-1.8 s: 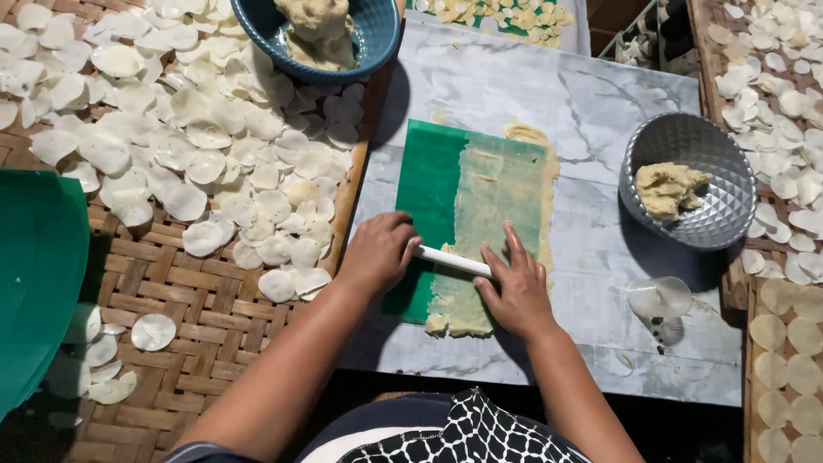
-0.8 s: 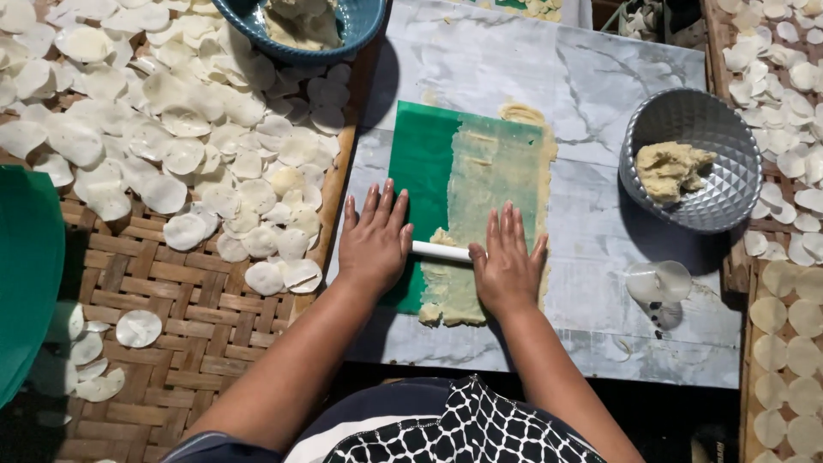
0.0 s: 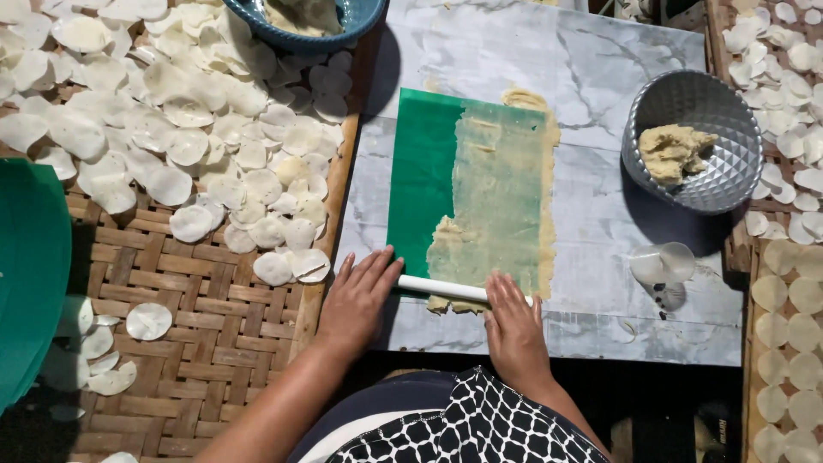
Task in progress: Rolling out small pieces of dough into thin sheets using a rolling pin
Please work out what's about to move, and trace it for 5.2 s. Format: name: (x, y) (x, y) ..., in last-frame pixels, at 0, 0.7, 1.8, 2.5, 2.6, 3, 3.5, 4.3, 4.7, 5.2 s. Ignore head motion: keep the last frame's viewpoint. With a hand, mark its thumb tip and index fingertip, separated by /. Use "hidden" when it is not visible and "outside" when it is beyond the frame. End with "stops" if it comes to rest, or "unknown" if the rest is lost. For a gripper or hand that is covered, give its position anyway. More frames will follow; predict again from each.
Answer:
white rolling pin: (441, 288) (439, 227) (443, 250) (443, 268) (438, 271) (443, 219) (448, 228) (454, 214) stops
left hand: (383, 291)/(398, 258) (418, 197)/(404, 167) (419, 246)/(412, 206) (399, 277)/(412, 247) (389, 267)/(402, 254) (408, 216)/(412, 185) (422, 234)/(417, 194) (425, 191)/(413, 157) (426, 199)/(415, 164) (425, 203)/(411, 167)
right hand: (487, 316)/(487, 280) (474, 209)/(496, 184) (466, 261)/(492, 226) (485, 287)/(484, 260) (483, 288)/(479, 268) (475, 238)/(484, 203) (466, 258)/(493, 216) (699, 166)/(696, 185) (695, 139)/(710, 162) (663, 147)/(671, 162)

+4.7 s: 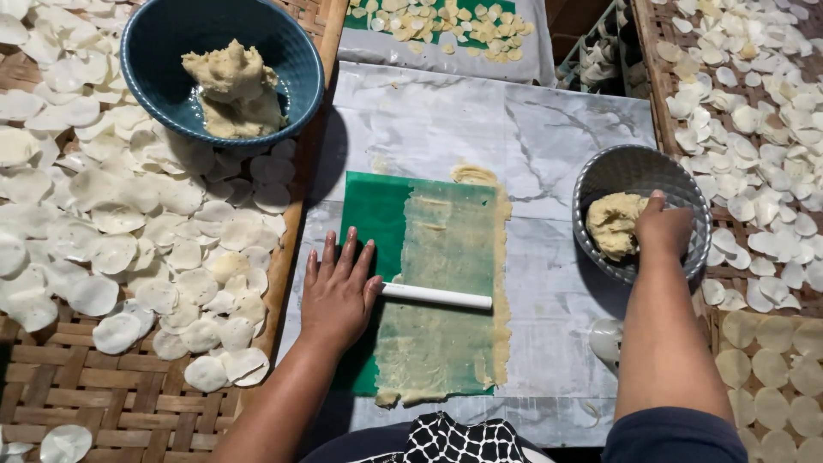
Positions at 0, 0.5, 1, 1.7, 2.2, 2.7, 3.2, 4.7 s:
white rolling pin: (411, 292) (411, 293) (412, 295) (412, 298) (414, 280) (395, 268) (398, 289) (409, 298)
small piece of dough: hidden hidden hidden hidden (561, 248) (399, 295) (402, 308) (405, 296)
left hand: (379, 279)/(367, 243) (378, 283)/(363, 246) (377, 285)/(362, 249) (377, 288)/(363, 251) (370, 282)/(373, 270) (358, 283)/(351, 270) (360, 293)/(353, 279) (364, 294)/(371, 283)
right hand: (659, 193)/(677, 215) (629, 201)/(638, 215) (642, 218)/(641, 218) (639, 229)/(647, 208) (575, 259)/(573, 237) (391, 297)/(406, 293) (435, 293)/(450, 281) (449, 316)/(447, 295)

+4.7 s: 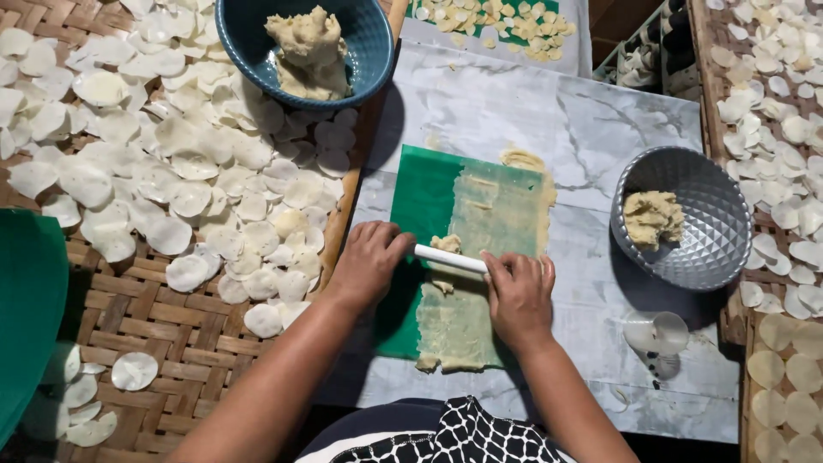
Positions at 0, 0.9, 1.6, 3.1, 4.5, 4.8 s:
white rolling pin: (446, 257) (447, 259) (441, 280) (442, 283) (447, 298) (437, 297)
left hand: (405, 249)/(412, 239) (424, 232)/(416, 193) (411, 280)/(406, 247) (424, 253)/(414, 215) (433, 265)/(415, 229) (409, 306)/(413, 283)
right hand: (483, 278)/(483, 257) (477, 251)/(495, 221) (475, 296)/(489, 263) (477, 265)/(495, 236) (475, 285)/(496, 251) (472, 317)/(471, 298)

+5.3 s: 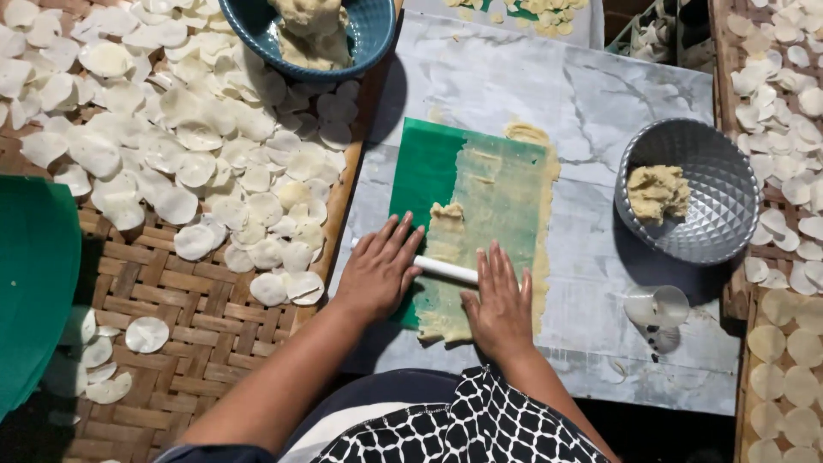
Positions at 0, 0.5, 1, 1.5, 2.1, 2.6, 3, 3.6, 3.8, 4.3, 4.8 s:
white rolling pin: (437, 266) (437, 273) (442, 240) (441, 226) (447, 200) (445, 200) (443, 222) (445, 213) (447, 196) (447, 201) (443, 205)
left hand: (420, 269)/(421, 228) (414, 277)/(419, 237) (417, 224)/(408, 184) (424, 196)/(408, 161) (422, 181)/(417, 149) (427, 167)/(416, 137) (419, 212)/(415, 178) (424, 190)/(420, 159) (426, 154)/(414, 121) (427, 171)/(421, 137) (422, 182)/(414, 146)
right hand: (464, 292)/(481, 251) (462, 295)/(483, 258) (473, 260)/(494, 227) (470, 225)/(492, 193) (479, 218)/(490, 186) (473, 190)/(491, 162) (469, 235)/(488, 205) (470, 219)/(492, 190) (473, 168)/(496, 144) (475, 191)/(499, 163) (466, 216)/(483, 183)

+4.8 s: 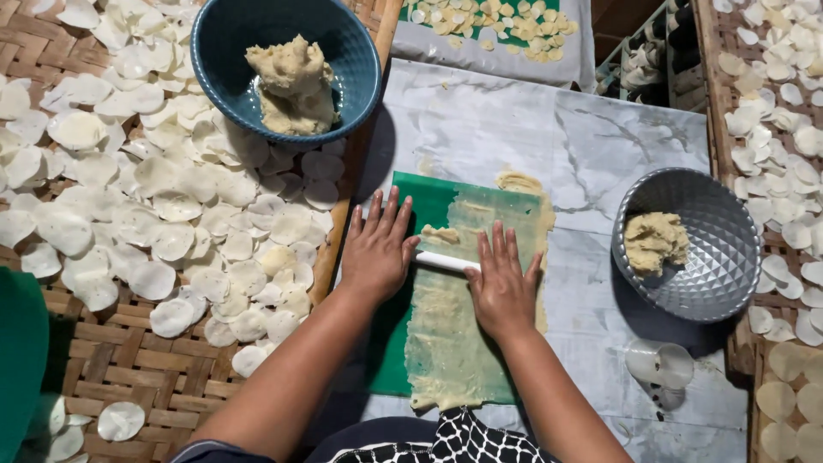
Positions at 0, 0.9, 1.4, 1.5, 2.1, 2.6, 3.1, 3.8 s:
white rolling pin: (441, 260) (444, 238) (444, 235) (442, 245) (445, 228) (445, 232) (446, 242) (449, 230)
left hand: (418, 238)/(409, 200) (422, 210)/(408, 173) (422, 207)/(408, 169) (418, 237)/(409, 197) (419, 190)/(411, 158) (419, 199)/(409, 165) (418, 211)/(406, 176) (423, 206)/(408, 170)
right hand: (466, 270)/(482, 234) (479, 257)/(479, 224) (468, 246)/(482, 214) (471, 269)/(477, 239) (479, 210)/(493, 180) (478, 224)/(497, 194) (470, 258)/(481, 234) (472, 249)/(490, 211)

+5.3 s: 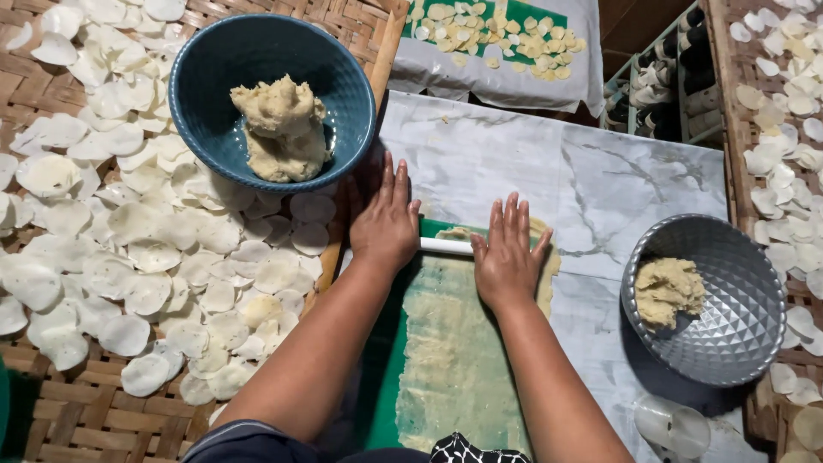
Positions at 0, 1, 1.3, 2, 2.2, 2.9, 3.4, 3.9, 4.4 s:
white rolling pin: (444, 246) (444, 233) (444, 231) (436, 265) (437, 276) (438, 301) (432, 337) (435, 352) (438, 358)
left hand: (415, 202)/(400, 164) (415, 177)/(395, 145) (415, 168)/(393, 136) (408, 235)/(386, 197) (406, 261)/(388, 222) (408, 268)/(391, 226) (396, 341)/(389, 296) (400, 327)/(386, 281) (410, 314)/(396, 266)
right hand: (472, 235)/(497, 203) (468, 216)/(493, 185) (470, 205)/(501, 174) (453, 291)/(492, 249) (452, 315)/(488, 272) (470, 305)/(492, 268) (460, 387)/(479, 342) (465, 361)/(487, 320) (477, 327)/(499, 294)

